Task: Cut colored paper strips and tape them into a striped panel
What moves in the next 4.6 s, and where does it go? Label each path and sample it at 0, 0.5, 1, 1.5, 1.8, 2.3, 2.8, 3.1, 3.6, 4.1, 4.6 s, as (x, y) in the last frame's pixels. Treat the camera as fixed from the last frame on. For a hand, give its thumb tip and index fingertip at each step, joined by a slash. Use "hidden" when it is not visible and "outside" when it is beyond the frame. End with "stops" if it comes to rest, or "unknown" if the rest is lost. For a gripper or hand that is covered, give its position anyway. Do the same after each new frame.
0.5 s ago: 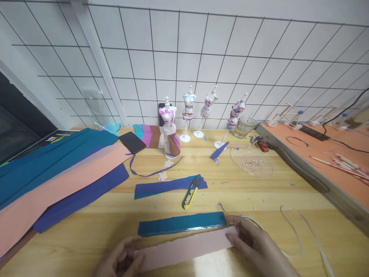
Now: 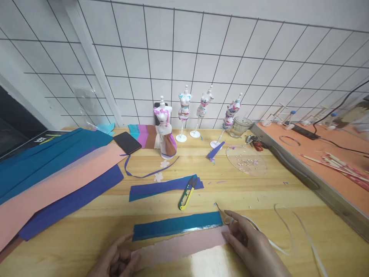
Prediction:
right hand: (226, 230)/(223, 214) (227, 230)/(223, 217) (225, 231)/(221, 219) (224, 231)/(221, 218) (224, 230)/(221, 218) (225, 231)/(221, 218) (225, 230)/(220, 219) (225, 231)/(220, 219) (224, 232)/(218, 224) stops

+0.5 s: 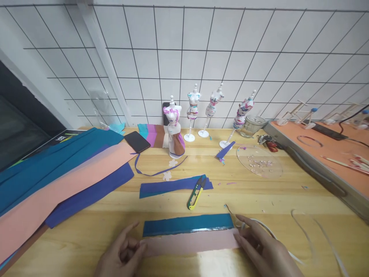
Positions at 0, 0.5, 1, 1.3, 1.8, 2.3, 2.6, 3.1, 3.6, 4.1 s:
left hand: (144, 237)/(137, 222) (146, 234)/(137, 218) (147, 233)/(138, 218) (146, 233)/(139, 218) (147, 233)/(141, 221) (147, 235)/(143, 223) (147, 236)/(145, 224) (147, 238)/(149, 229) (147, 239)/(151, 228) (146, 238)/(150, 226)
right hand: (239, 233)/(234, 219) (237, 234)/(232, 222) (236, 234)/(232, 221) (236, 232)/(232, 220) (237, 233)/(232, 221) (237, 233)/(231, 221) (236, 233)/(230, 222) (235, 235)/(229, 226) stops

